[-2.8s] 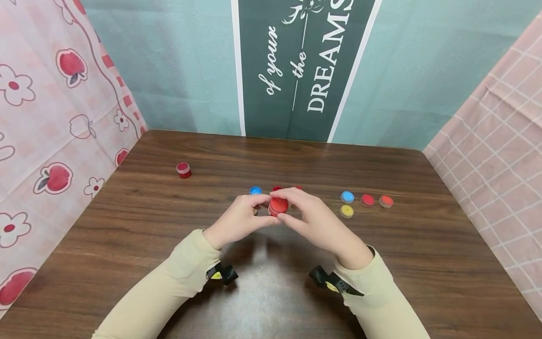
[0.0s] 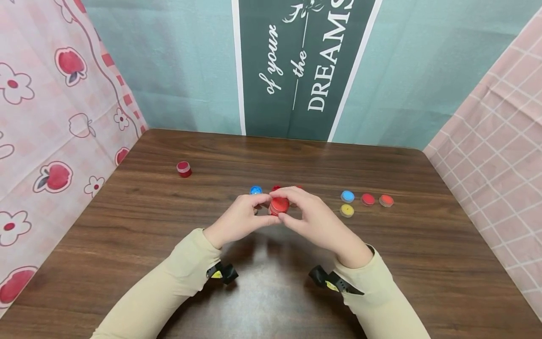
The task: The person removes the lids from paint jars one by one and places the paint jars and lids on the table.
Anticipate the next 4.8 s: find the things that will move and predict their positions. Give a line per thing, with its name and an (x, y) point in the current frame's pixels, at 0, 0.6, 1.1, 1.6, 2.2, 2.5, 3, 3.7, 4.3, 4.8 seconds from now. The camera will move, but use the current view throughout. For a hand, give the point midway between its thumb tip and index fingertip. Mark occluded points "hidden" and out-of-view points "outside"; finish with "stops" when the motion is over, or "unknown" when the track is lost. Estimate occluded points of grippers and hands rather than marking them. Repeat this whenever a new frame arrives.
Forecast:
red jar lid: (279, 203) (281, 203) (283, 206) (319, 192) (367, 205) (366, 211) (366, 213) (366, 210) (368, 211) (371, 212)
dark red paint jar with lid: (184, 169) (184, 169) (184, 169) (184, 169) (184, 169) (184, 169) (184, 169) (184, 169) (185, 169) (228, 173)
left hand: (288, 216) (288, 217) (289, 218) (284, 208) (283, 213) (283, 214) (280, 209) (191, 163) (189, 172) (234, 180)
right hand: (278, 209) (278, 210) (282, 210) (319, 195) (369, 208) (373, 212) (373, 217) (369, 213) (341, 210) (305, 204)

